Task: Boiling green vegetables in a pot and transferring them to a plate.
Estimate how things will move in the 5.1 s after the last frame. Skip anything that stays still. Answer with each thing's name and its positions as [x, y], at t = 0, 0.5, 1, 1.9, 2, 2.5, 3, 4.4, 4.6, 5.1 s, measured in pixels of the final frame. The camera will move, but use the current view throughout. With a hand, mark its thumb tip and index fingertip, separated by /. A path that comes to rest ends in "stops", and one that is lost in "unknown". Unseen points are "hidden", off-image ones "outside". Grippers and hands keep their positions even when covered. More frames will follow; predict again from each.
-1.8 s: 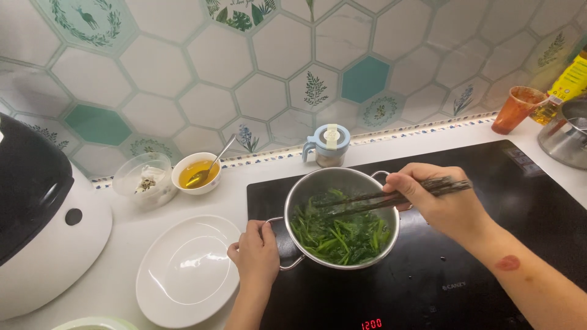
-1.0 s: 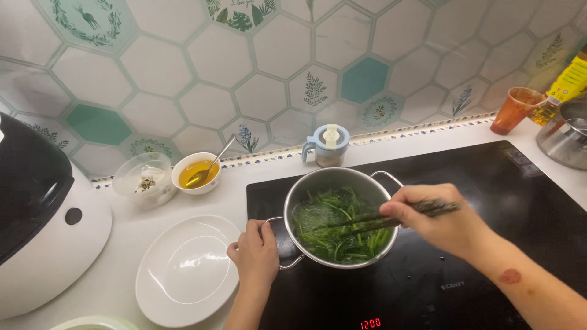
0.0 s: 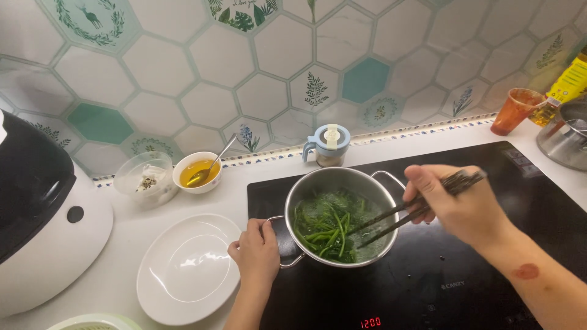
pair of dark chopsticks: [415, 209] [406, 214] [378, 205] [413, 198] [408, 196] [405, 208] [376, 249] [427, 195] [434, 189] [425, 198]
leafy green vegetables: [332, 227] [338, 227] [339, 231] [340, 228] [340, 228] [340, 228] [336, 225] [338, 214] [342, 220] [346, 226]
right hand: [410, 177]/[405, 201] [394, 202]/[392, 208] [371, 197]/[369, 198] [415, 181]/[408, 186] [409, 180]/[404, 184] [410, 194]/[405, 193] [358, 242]/[380, 244] [475, 165]/[448, 188] [478, 155]/[448, 181] [421, 171]/[420, 188]

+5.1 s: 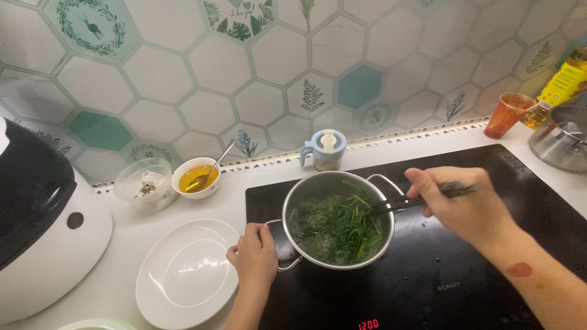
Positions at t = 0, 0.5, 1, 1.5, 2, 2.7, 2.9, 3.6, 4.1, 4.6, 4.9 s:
pair of dark chopsticks: [418, 200] [415, 202] [409, 211] [376, 217] [414, 206] [378, 213] [387, 209] [394, 209] [385, 228] [386, 229] [401, 206]
right hand: [414, 174]/[413, 190] [407, 185]/[406, 198] [390, 206]/[395, 205] [366, 216]/[363, 214] [412, 186]/[403, 190] [377, 212]/[375, 209] [378, 210]/[377, 204] [384, 207]/[388, 210] [373, 222]/[379, 224] [374, 229]/[375, 222] [399, 203]/[394, 201]

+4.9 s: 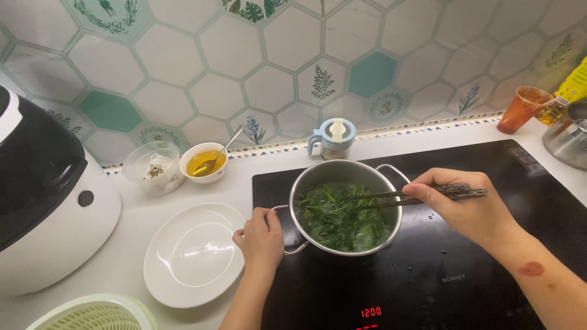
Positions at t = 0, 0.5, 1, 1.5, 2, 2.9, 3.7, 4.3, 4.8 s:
pair of dark chopsticks: [413, 196] [438, 193] [457, 197] [439, 190] [370, 216] [410, 195] [410, 194] [444, 159] [436, 184]
white round plate: [196, 255] [196, 255] [196, 255] [196, 255] [204, 255] [188, 226] [238, 197] [233, 200] [232, 197]
leafy green vegetables: [343, 217] [347, 216] [348, 214] [348, 214] [345, 225] [342, 222] [347, 218] [344, 191] [345, 220]
left hand: [273, 213]/[273, 217] [278, 205]/[268, 196] outside/[451, 312] [378, 276]/[392, 273] [175, 236]/[156, 231] [137, 223]/[140, 223] [185, 217]/[189, 218] [181, 219]/[183, 221] [179, 217]/[181, 219]
right hand: [410, 193]/[405, 192] [440, 175]/[430, 182] [478, 163]/[459, 190] [451, 177]/[441, 180] [366, 205]/[361, 198] [452, 162]/[418, 189] [462, 167]/[429, 189] [520, 149]/[477, 160] [489, 145]/[455, 178]

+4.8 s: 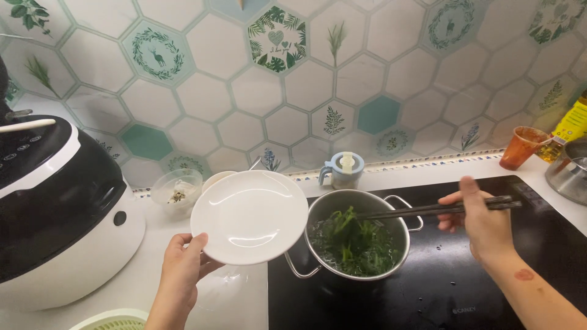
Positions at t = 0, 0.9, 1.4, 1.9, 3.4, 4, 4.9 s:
pair of dark chopsticks: [436, 209] [432, 209] [469, 163] [492, 106] [415, 180] [377, 198] [437, 168]
white round plate: [249, 217] [247, 218] [253, 219] [262, 218] [314, 227] [311, 231] [292, 230]
leafy green vegetables: [353, 241] [346, 219] [358, 166] [372, 99] [313, 228] [311, 232] [294, 230]
left hand: [203, 235]/[203, 237] [201, 235]/[202, 238] [208, 234]/[208, 237] [218, 231]/[216, 235] [266, 237]/[267, 239] [264, 242]/[265, 244] [244, 243]/[248, 246]
right hand: [480, 175]/[453, 204] [474, 186]/[437, 206] [538, 141]/[485, 158] [583, 90]/[525, 104] [426, 160]/[411, 174] [383, 190]/[373, 195] [458, 152]/[442, 153]

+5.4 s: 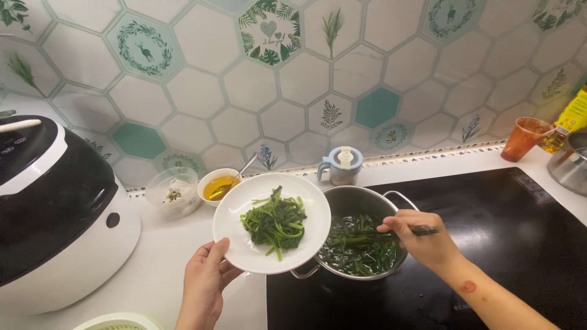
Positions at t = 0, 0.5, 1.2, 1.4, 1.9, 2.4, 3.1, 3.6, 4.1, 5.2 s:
pair of dark chopsticks: [394, 233] [449, 209] [382, 230] [388, 216] [441, 198] [457, 180] [410, 216] [421, 230] [460, 194] [495, 116]
white round plate: [271, 223] [263, 220] stops
leafy green vegetables: [274, 221] [266, 219] stops
left hand: [223, 240]/[227, 243] [215, 240]/[219, 243] [214, 238]/[217, 242] [212, 238]/[216, 243] [212, 236]/[215, 240] stops
right hand: [388, 221]/[383, 229] [498, 176]/[461, 202] [371, 239]/[366, 231] [394, 193]/[384, 213] [493, 172]/[460, 192] [519, 160]/[483, 178] [417, 208]/[409, 210] [422, 216]/[413, 226] [530, 179]/[482, 192] outside/[534, 118]

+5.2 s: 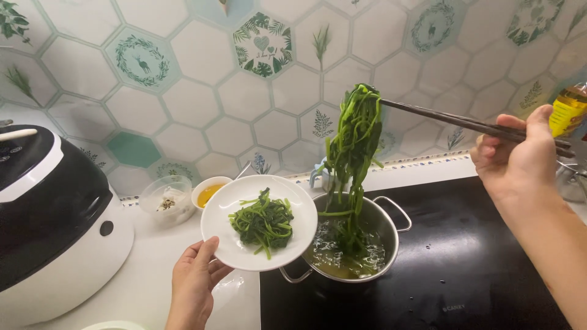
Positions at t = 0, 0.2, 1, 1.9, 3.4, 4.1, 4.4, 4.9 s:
pair of dark chopsticks: [472, 125] [473, 124] [439, 75] [401, 202] [419, 157] [374, 228] [372, 217] [429, 197]
white round plate: [259, 223] [260, 223] [325, 222] [309, 230] [305, 236] [259, 228] [268, 228] [262, 228]
leafy green vegetables: [262, 222] [264, 223] [326, 220] [299, 220] [297, 228] [252, 222] [261, 222] [256, 221]
left hand: [212, 238]/[215, 242] [214, 238]/[216, 242] [278, 232]/[281, 235] [263, 246]/[265, 245] [259, 254]/[269, 252] [215, 257]/[221, 249] [225, 254]/[229, 247] [218, 252]/[224, 245]
right hand: [554, 108]/[507, 126] [554, 107]/[506, 120] [528, 48]/[475, 68] [404, 194]/[393, 199] [414, 144]/[407, 151] [369, 216]/[364, 220] [362, 208]/[360, 214] [455, 172]/[425, 191]

